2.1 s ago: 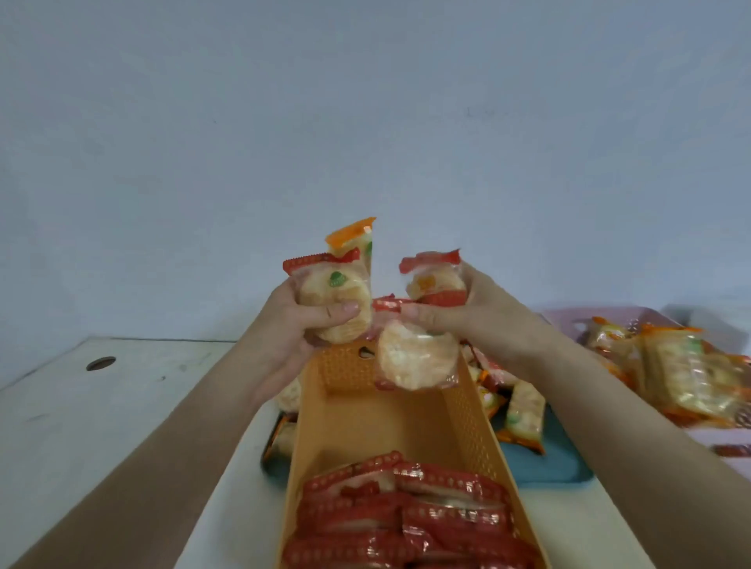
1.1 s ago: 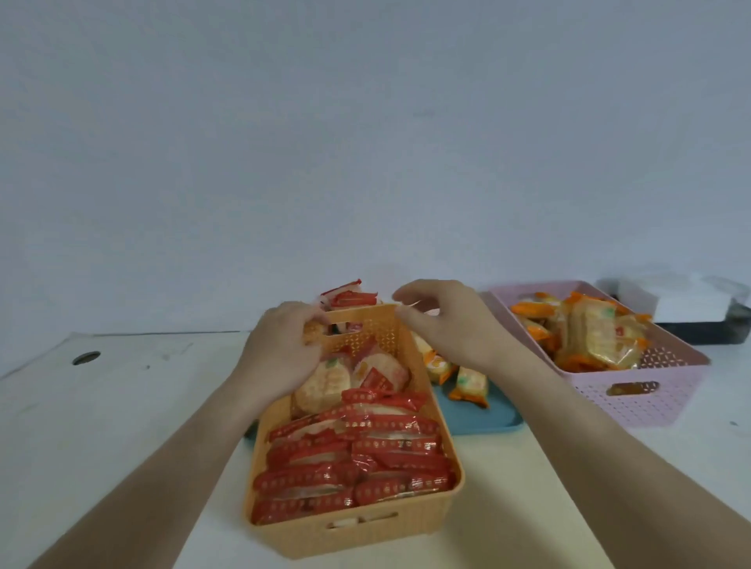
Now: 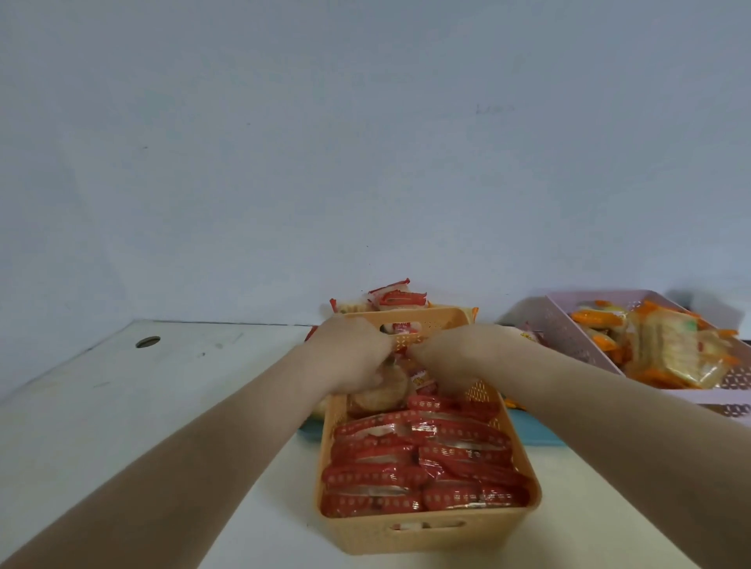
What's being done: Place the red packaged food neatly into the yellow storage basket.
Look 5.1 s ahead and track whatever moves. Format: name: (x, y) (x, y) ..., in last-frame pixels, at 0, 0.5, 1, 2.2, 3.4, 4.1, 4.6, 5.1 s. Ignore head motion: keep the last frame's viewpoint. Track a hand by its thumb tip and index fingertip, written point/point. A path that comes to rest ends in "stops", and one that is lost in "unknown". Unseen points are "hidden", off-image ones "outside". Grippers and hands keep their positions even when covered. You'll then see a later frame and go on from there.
red round cracker packet: (380, 388) (391, 386) (374, 407) hidden hidden hidden hidden hidden
bunch of red cracker packets: (417, 373) (424, 372) (390, 354) hidden hidden hidden hidden hidden
bunch of red cracker packets: hidden hidden hidden (322, 348) (324, 317) (325, 227) (345, 276) (344, 266)
red round cracker packet: hidden hidden hidden hidden (467, 330) (391, 268) (415, 287) (413, 302)
left hand: (382, 366)/(377, 360) (391, 376)/(394, 369) (378, 384)/(391, 371) (422, 384)/(390, 413) (335, 327)/(327, 313) (346, 230)/(327, 220) (319, 222)/(341, 243) (345, 240)/(338, 233)
right hand: (442, 385)/(417, 370) (423, 358)/(414, 347) (390, 358)/(390, 349) (413, 395)/(432, 411) (453, 339)/(460, 336) (391, 269)/(391, 256) (421, 296)/(406, 257) (418, 297)/(414, 263)

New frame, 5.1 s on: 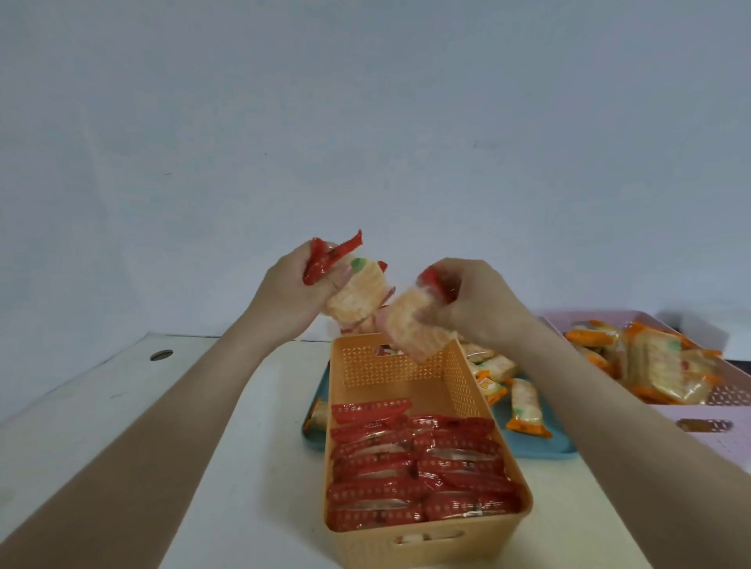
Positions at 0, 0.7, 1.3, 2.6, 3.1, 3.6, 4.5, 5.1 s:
bunch of red cracker packets: (352, 285) (381, 372) (379, 388) (366, 394) (366, 394) (366, 394) (366, 394) hidden
red round cracker packet: (358, 325) (358, 325) (358, 325) (359, 326) (362, 309) (363, 283) (407, 314) (426, 363)
bunch of red cracker packets: (400, 315) (400, 315) (400, 315) (401, 323) (408, 307) (418, 290) (435, 386) (433, 409)
left hand: (353, 262)/(346, 255) (375, 373)/(391, 359) (371, 374)/(381, 375) (356, 336)/(350, 309) (367, 302)/(363, 301) (374, 272)/(375, 267) (419, 309)/(395, 291) (424, 387)/(445, 357)
right hand: (418, 315)/(415, 283) (406, 328)/(388, 322) (380, 368)/(370, 380) (411, 330)/(417, 303) (406, 313)/(409, 292) (414, 259)/(405, 270) (431, 379)/(433, 361) (430, 402)/(412, 399)

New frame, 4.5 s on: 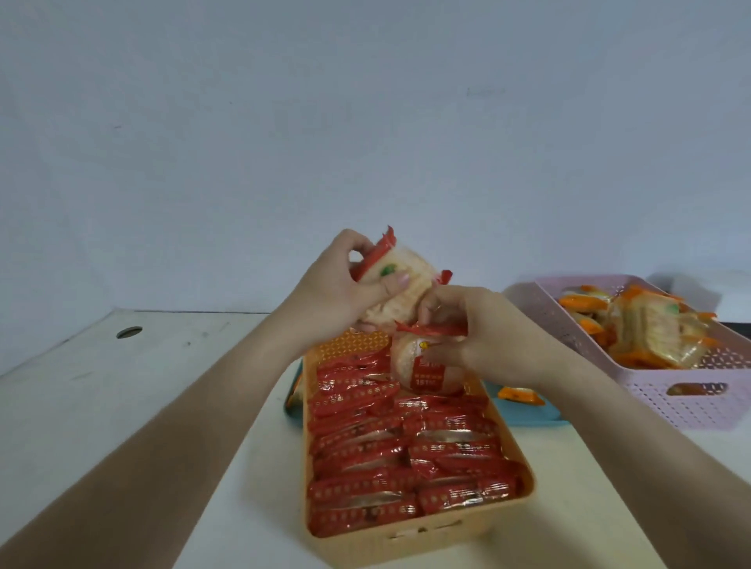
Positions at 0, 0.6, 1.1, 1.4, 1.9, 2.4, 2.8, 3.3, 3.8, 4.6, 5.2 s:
red round cracker packet: (397, 282) (416, 334) hidden hidden hidden hidden hidden hidden hidden hidden hidden
bunch of red cracker packets: (427, 359) (427, 384) (431, 384) (420, 375) hidden hidden hidden hidden hidden hidden hidden
red round cracker packet: hidden hidden hidden hidden hidden hidden (412, 321) (400, 322) (383, 329) (425, 300) (429, 380)
red round cracker packet: hidden hidden hidden hidden hidden hidden (345, 328) (346, 323) (351, 313) (370, 292) (368, 383)
left hand: (410, 275)/(382, 257) (415, 360)/(437, 327) (423, 360)/(410, 364) (403, 349)/(401, 330) (378, 344)/(353, 370) (391, 346)/(366, 382) (406, 388)/(381, 402) (364, 319)/(342, 302) (372, 333)/(375, 316) (406, 307)/(404, 245) (368, 326)/(361, 315)
right hand: (423, 352)/(426, 332) (422, 377)/(403, 373) (421, 353)/(415, 335) (426, 351)/(416, 346) (371, 391)/(390, 337) (373, 396)/(416, 378) (393, 395)/(412, 393) (402, 318)/(413, 293) (381, 332)/(390, 314) (425, 235)/(391, 254) (373, 316)/(387, 306)

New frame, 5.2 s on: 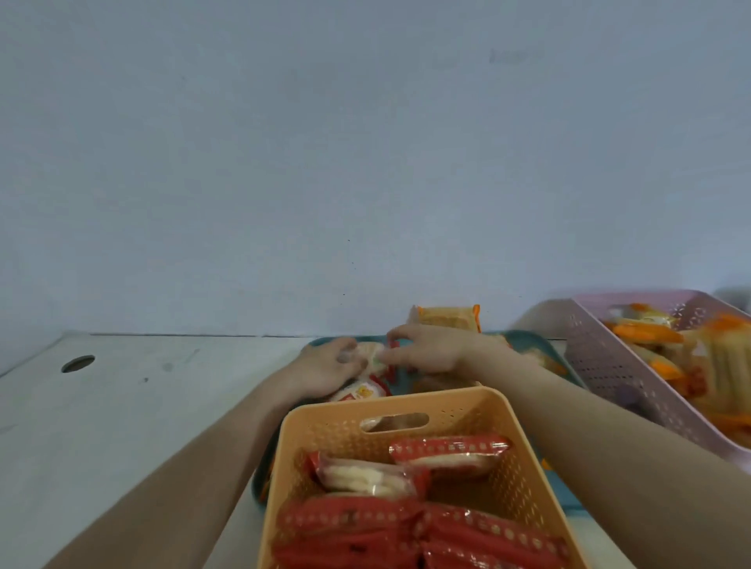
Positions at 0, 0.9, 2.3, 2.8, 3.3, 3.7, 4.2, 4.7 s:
red round cracker packet: (373, 357) (460, 330) (477, 434) (478, 474) hidden hidden hidden hidden
red round cracker packet: (361, 391) (330, 370) (329, 420) (394, 434) (443, 445) (461, 452) (455, 448) (478, 439)
left hand: (365, 359)/(357, 342) (344, 397)/(348, 348) (362, 367)/(324, 348) (407, 408)/(365, 387) (362, 481)/(375, 454) (360, 418)/(376, 429) (388, 424)/(387, 418) (416, 495)/(386, 478)
right hand: (372, 351)/(389, 332) (482, 317)/(440, 289) (486, 416)/(456, 379) (437, 494)/(418, 401) (435, 442)/(432, 399) (457, 457)/(455, 408) (451, 448)/(455, 414) (474, 433)/(466, 401)

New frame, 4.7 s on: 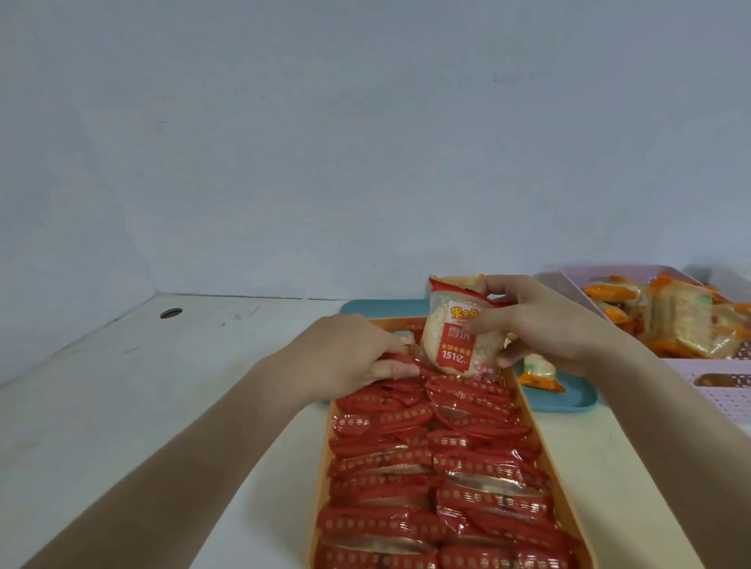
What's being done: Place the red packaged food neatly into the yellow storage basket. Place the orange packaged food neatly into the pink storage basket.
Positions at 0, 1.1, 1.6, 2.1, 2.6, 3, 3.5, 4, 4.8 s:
yellow storage basket: (438, 455) (438, 455) (438, 455) (438, 455) (438, 455) (427, 451) (303, 395) (266, 394) (229, 362)
red round cracker packet: (461, 332) (432, 344) (450, 332) (465, 345) (453, 342) (444, 340) hidden hidden hidden
left hand: (421, 365)/(403, 367) (375, 328)/(391, 313) (399, 325)/(407, 323) (462, 342)/(451, 349) (425, 332)/(434, 333) (353, 348)/(334, 320) (249, 354)/(263, 354) (341, 408)/(332, 342) (285, 337)/(285, 342)
right hand: (459, 328)/(456, 311) (402, 330)/(400, 314) (451, 333)/(455, 330) (459, 335)/(439, 315) (454, 350)/(433, 350) (477, 339)/(468, 344) (401, 322)/(403, 327) (366, 331)/(363, 342) (344, 382)/(343, 367)

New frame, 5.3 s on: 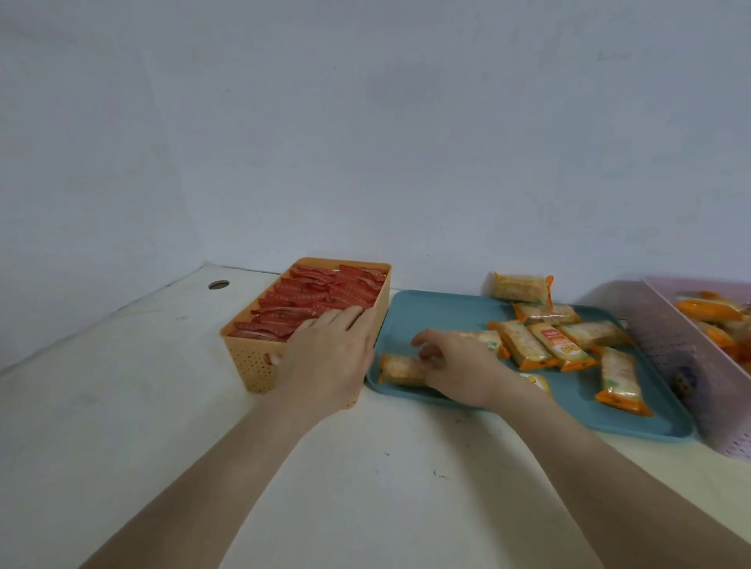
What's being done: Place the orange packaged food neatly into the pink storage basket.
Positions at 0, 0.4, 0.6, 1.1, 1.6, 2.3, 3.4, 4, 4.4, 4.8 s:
pink storage basket: (706, 361) (706, 361) (706, 361) outside (655, 367) (582, 410) stops
orange snack packet: (405, 371) (432, 378) (432, 378) (432, 378) hidden hidden hidden hidden hidden hidden
orange snack packet: hidden hidden hidden hidden hidden (535, 388) (552, 404) (532, 385) (529, 402) (508, 391)
orange snack packet: hidden hidden hidden hidden hidden hidden hidden (556, 411) (562, 409) (591, 366)
left hand: (371, 337)/(372, 311) (429, 351)/(434, 333) (564, 410)/(560, 387) (644, 354)/(639, 344) (548, 311)/(562, 328) (594, 423)/(568, 357) (569, 438)/(600, 356) (537, 404)/(557, 359) (558, 446)/(555, 394) (515, 413)/(520, 380)
right hand: (422, 364)/(411, 339) (557, 372)/(549, 331) (674, 373)/(664, 334) outside/(722, 397) (541, 399)/(533, 401) (556, 360)/(563, 302) (595, 348)/(580, 306) (529, 443)/(524, 399) (550, 403)/(515, 363) (598, 395)/(541, 333)

